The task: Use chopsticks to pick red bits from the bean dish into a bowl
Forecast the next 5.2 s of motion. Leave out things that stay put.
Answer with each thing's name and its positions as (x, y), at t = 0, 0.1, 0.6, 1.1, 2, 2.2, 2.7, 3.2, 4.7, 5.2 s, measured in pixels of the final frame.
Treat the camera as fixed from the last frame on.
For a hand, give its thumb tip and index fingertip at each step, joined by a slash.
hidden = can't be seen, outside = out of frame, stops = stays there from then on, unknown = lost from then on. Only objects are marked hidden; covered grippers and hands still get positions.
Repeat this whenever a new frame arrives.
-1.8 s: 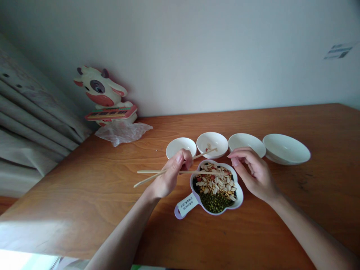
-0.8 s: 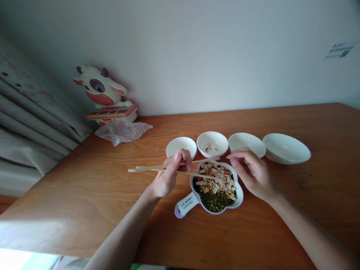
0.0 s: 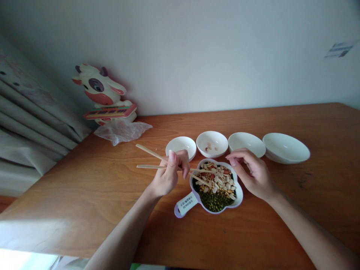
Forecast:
pair of wooden chopsticks: (175, 167) (175, 165) (181, 166) (183, 167) (179, 169) (182, 170) (178, 168) (178, 170) (181, 169) (176, 171)
left hand: (173, 151)/(184, 179) (176, 153)/(183, 177) (186, 152)/(191, 170) (189, 159)/(189, 174) (190, 157)/(187, 176) (192, 159)/(192, 172) (186, 154)/(198, 166) (183, 156)/(187, 173) (187, 154)/(193, 177) (165, 149)/(183, 182)
right hand: (231, 162)/(227, 159) (231, 162)/(228, 159) (232, 161)/(229, 159) (224, 174)/(222, 166) (224, 170)/(217, 158) (227, 166)/(223, 152) (228, 165)/(223, 155) (227, 166)/(222, 160) (221, 175)/(215, 173) (232, 164)/(227, 166)

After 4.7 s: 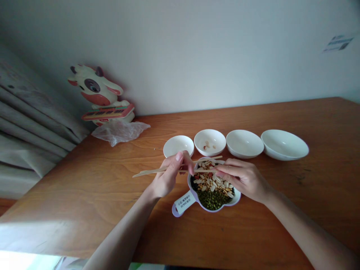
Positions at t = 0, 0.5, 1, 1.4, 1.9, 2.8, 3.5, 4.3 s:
left hand: (182, 153)/(190, 176) (160, 149)/(180, 181) (185, 154)/(196, 178) (183, 153)/(191, 177) (181, 151)/(193, 169) (168, 147)/(190, 160) (189, 154)/(191, 183) (194, 159)/(192, 179)
right hand: (218, 173)/(212, 171) (229, 162)/(224, 164) (218, 173)/(216, 176) (218, 173)/(220, 177) (219, 175)/(219, 181) (221, 173)/(216, 169) (219, 171)/(213, 168) (220, 172)/(215, 170)

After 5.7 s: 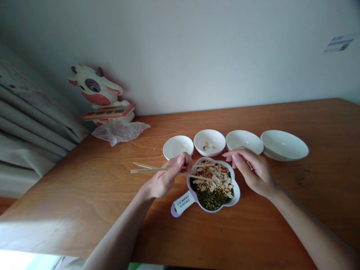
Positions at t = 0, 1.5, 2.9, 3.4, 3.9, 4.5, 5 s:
left hand: (184, 155)/(186, 174) (182, 158)/(184, 170) (190, 155)/(190, 175) (184, 152)/(191, 173) (189, 156)/(195, 174) (190, 159)/(195, 177) (187, 156)/(192, 174)
right hand: (233, 158)/(224, 157) (231, 160)/(223, 162) (231, 159)/(224, 163) (229, 161)/(223, 164) (230, 160)/(224, 164) (231, 160)/(225, 164) (236, 177)/(240, 186)

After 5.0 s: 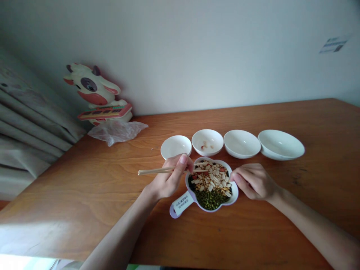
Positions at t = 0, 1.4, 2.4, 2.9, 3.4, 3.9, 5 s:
pair of wooden chopsticks: (174, 170) (180, 170) (184, 173) (183, 171) (181, 173) (180, 171) (180, 170)
left hand: (185, 156)/(190, 174) (188, 160)/(193, 176) (195, 164)/(197, 180) (192, 162)/(194, 178) (193, 163)/(195, 179) (190, 160)/(192, 178) (188, 159)/(191, 176)
right hand: (233, 177)/(238, 186) (226, 213)/(218, 161) (225, 206)/(219, 162) (226, 206)/(219, 162) (224, 208)/(218, 162) stops

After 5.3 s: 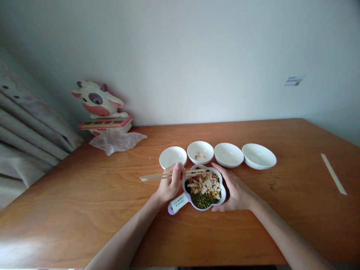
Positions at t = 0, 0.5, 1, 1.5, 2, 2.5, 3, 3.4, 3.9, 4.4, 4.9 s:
pair of wooden chopsticks: (174, 175) (171, 168) (171, 173) (177, 179) (180, 185) (180, 186) stops
left hand: (179, 165)/(183, 180) (177, 154)/(184, 169) (175, 159)/(182, 178) (186, 169)/(190, 186) (192, 175)/(194, 191) (194, 177)/(193, 192) (191, 176)/(191, 190) (195, 181)/(193, 193) (192, 178)/(191, 192) (196, 182)/(193, 194) (195, 180)/(192, 193)
right hand: (214, 212)/(213, 164) (214, 212)/(212, 166) (214, 215)/(210, 166) (212, 214)/(208, 168) stops

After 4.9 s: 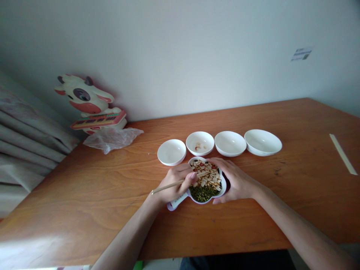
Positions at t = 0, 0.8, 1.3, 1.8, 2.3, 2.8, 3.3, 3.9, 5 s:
pair of wooden chopsticks: (179, 183) (181, 187) (177, 184) (172, 169) (175, 164) (176, 177) (180, 186) (183, 185) (176, 177)
left hand: (194, 174)/(193, 186) (199, 179)/(195, 186) (191, 175)/(191, 183) (180, 155)/(185, 167) (182, 151)/(187, 162) (185, 165)/(192, 178) (195, 174)/(196, 184) (199, 176)/(198, 186) (187, 168)/(191, 181)
right hand: (214, 206)/(207, 161) (215, 206)/(207, 160) (215, 206)/(208, 159) (215, 205)/(212, 154) (215, 204)/(209, 159) (215, 202)/(212, 156) (215, 203)/(210, 157) (215, 203)/(209, 158) (214, 205)/(207, 160)

